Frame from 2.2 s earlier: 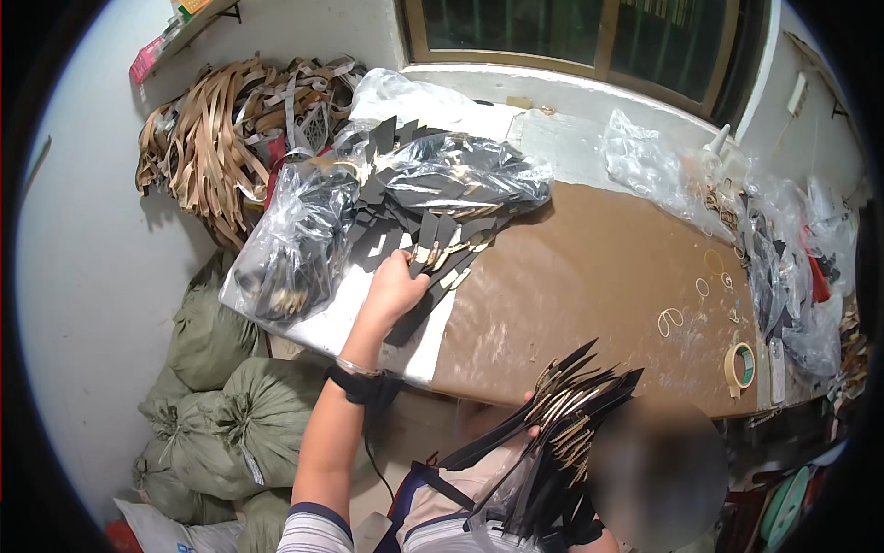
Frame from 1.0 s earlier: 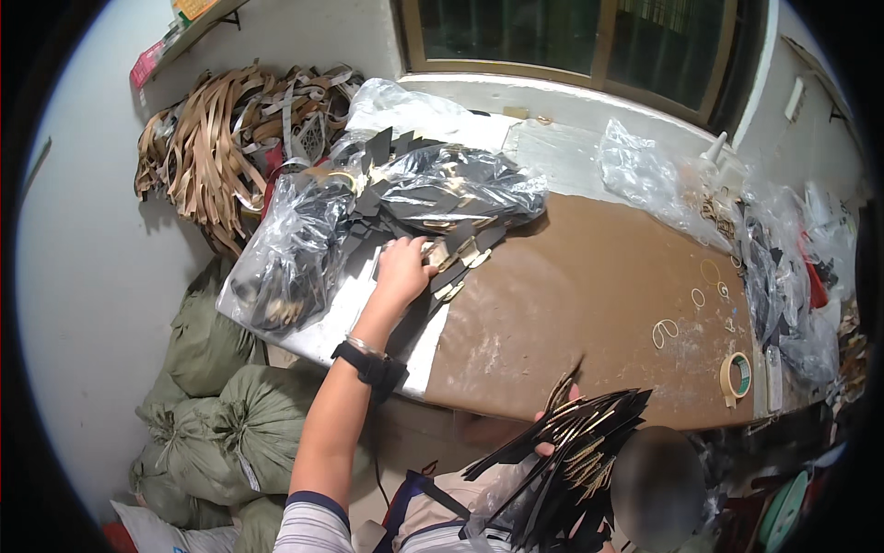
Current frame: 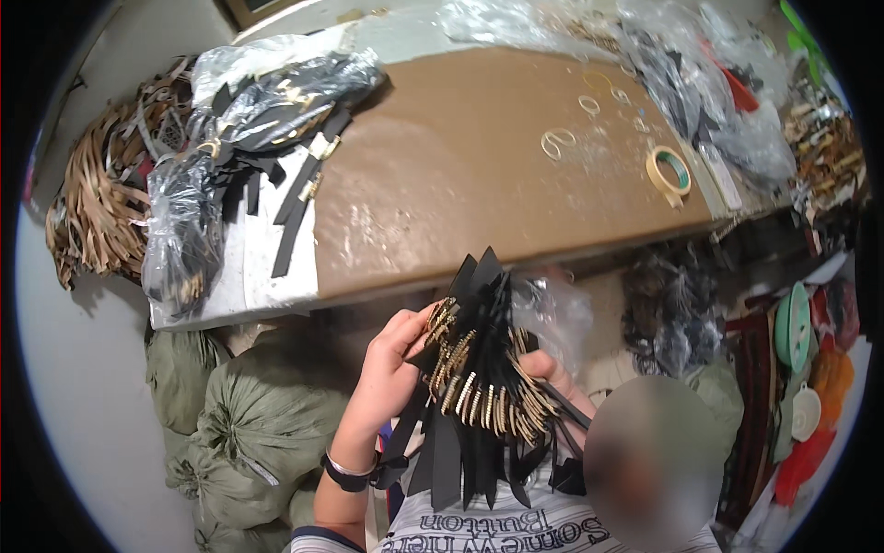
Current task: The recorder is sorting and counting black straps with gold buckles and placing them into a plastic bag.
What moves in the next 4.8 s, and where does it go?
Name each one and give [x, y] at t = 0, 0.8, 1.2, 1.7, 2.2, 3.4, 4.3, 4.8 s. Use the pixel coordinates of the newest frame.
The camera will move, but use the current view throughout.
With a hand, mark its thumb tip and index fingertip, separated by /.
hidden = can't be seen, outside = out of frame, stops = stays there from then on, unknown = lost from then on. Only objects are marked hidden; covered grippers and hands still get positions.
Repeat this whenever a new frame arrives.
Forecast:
bunch of black straps with gold buckles: [481, 387] [596, 394] [603, 396] [678, 423] [540, 410] [475, 363] hidden hidden
clear plastic bag: [552, 315] [552, 315] [552, 315] [517, 382] [394, 400] [502, 359] [466, 384] [473, 374]
left hand: [431, 340]/[443, 304] [482, 395]/[465, 348] [493, 448]/[500, 380] [511, 484]/[507, 434] [406, 438]/[396, 384] [416, 448]/[436, 440] [484, 417]/[478, 367] [491, 362]/[508, 377]
right hand: [534, 356]/[491, 355] [643, 374]/[576, 361] [642, 379]/[615, 370] [598, 372]/[567, 376] [573, 377]/[545, 392] [640, 326]/[634, 293] [489, 382]/[469, 365] [528, 412]/[499, 402]

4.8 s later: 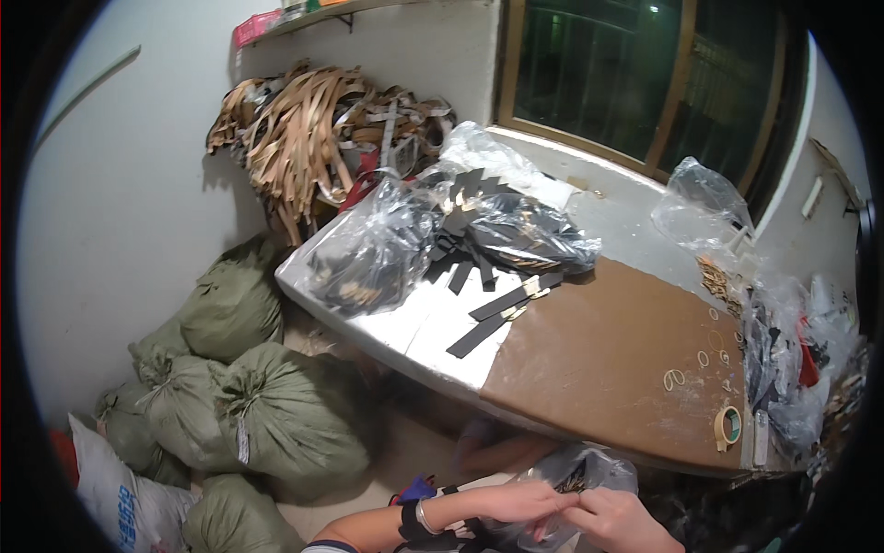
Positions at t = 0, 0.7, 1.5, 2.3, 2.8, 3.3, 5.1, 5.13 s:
clear plastic bag: [580, 491] [546, 504] [508, 455] [309, 235] [326, 249] [375, 244] [342, 227] [339, 226]
left hand: [575, 494]/[565, 512] [476, 463]/[468, 462] [471, 446]/[493, 433] [272, 225]/[277, 230] [321, 237]/[320, 240] [353, 244]/[346, 237] [282, 289]/[276, 284] [280, 289]/[273, 284]
right hand: [577, 535]/[566, 520] [606, 518]/[617, 525] [699, 469]/[672, 486] [636, 450]/[623, 466] [583, 442]/[577, 452] [599, 390]/[602, 389] [399, 208]/[392, 214] [400, 204]/[392, 207]

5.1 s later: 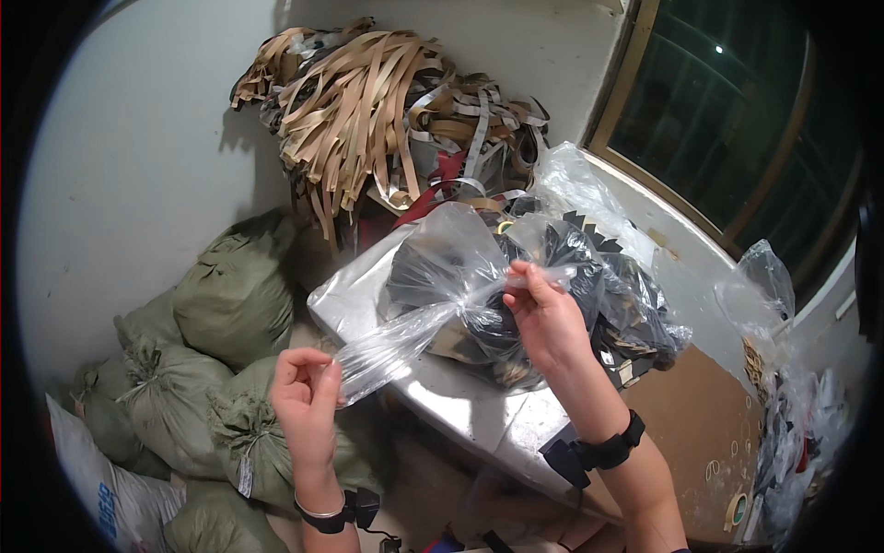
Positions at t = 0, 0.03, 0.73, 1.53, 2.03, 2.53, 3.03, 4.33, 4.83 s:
clear plastic bag: [453, 290] [452, 291] [453, 295] [455, 300] [452, 295] [476, 299] stops
clear plastic bag: [628, 311] [628, 311] [628, 311] [628, 311] [628, 311] [617, 306] [741, 293] [663, 476] [669, 470]
stack of black straps with gold buckles: hidden hidden hidden hidden hidden [617, 312] [737, 301] [671, 489] [676, 482]
left hand: [341, 365]/[330, 354] [340, 369]/[328, 358] [412, 294]/[416, 270] [429, 290]/[438, 269] [412, 296]/[412, 291] [465, 400]/[473, 378] [581, 513]/[591, 499] [631, 509]/[648, 473] [661, 503]/[683, 473]
right hand: [525, 265]/[509, 267] [529, 262]/[512, 260] [445, 322]/[436, 303] [462, 294]/[459, 283] [468, 321]/[480, 311] [662, 319]/[665, 322] [798, 237]/[789, 242] [699, 533]/[697, 530] [689, 462]/[690, 459]

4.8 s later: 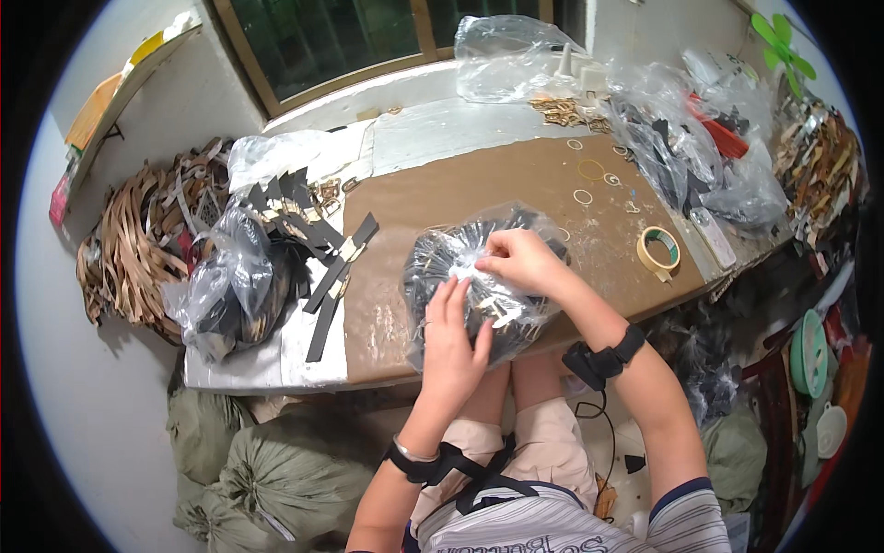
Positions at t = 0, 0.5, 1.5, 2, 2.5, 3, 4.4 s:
clear plastic bag: [481, 283] [477, 290] [463, 300] [469, 325] [478, 317] [480, 304] [477, 293]
stack of black straps with gold buckles: [481, 293] [483, 300] [452, 302] [461, 323] [474, 324] [476, 305] [485, 302]
left hand: [480, 325]/[459, 284] [477, 302]/[452, 269] [421, 357]/[396, 367] [398, 391]/[359, 309] [402, 386]/[399, 351] [405, 369]/[400, 341] [417, 337]/[392, 303]
right hand: [479, 264]/[492, 257] [527, 252]/[518, 231] [483, 331]/[460, 310] [574, 334]/[526, 249] [538, 315]/[519, 290] [572, 275]/[572, 228] [554, 196]/[527, 141]

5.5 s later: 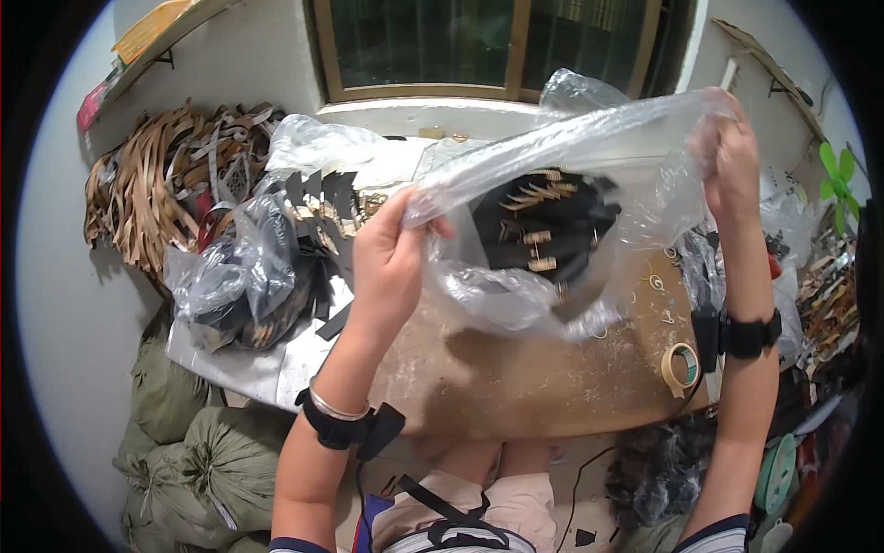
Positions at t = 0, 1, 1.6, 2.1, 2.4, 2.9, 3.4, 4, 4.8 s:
clear plastic bag: [552, 214] [525, 324] [589, 203] [573, 149] [562, 117] [569, 162] stops
stack of black straps with gold buckles: [543, 228] [544, 292] stops
left hand: [425, 209]/[447, 203] [434, 394]/[437, 374] [416, 382]/[422, 377] [409, 389]/[417, 383] [407, 397]/[416, 391] [395, 398]/[401, 393] [400, 443]/[410, 438] outside/[335, 544] [339, 525]/[339, 525]
right hand: [706, 111]/[696, 104] [538, 255]/[537, 242] [641, 68]/[638, 67] unknown

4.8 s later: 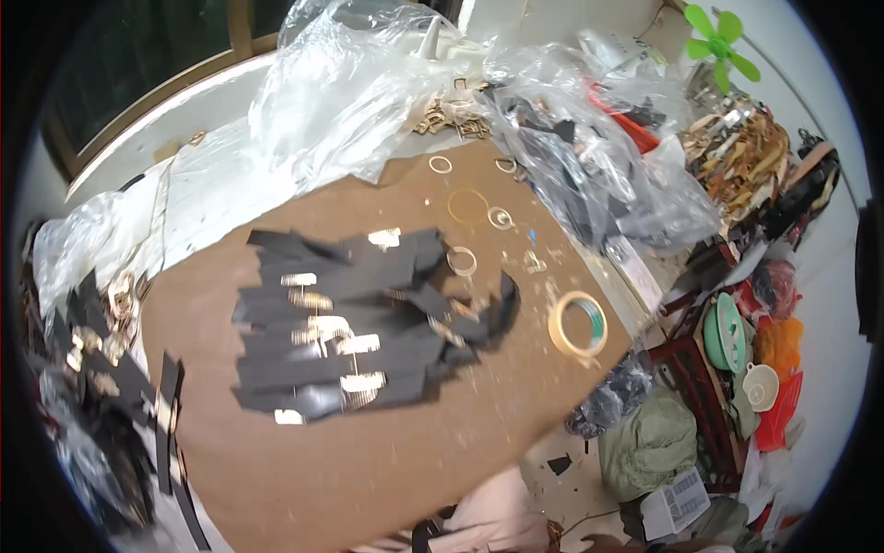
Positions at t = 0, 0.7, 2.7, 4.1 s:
right hand: [572, 548]/[574, 539] [534, 469]/[540, 455] [529, 497]/[511, 489] [437, 382]/[390, 369]

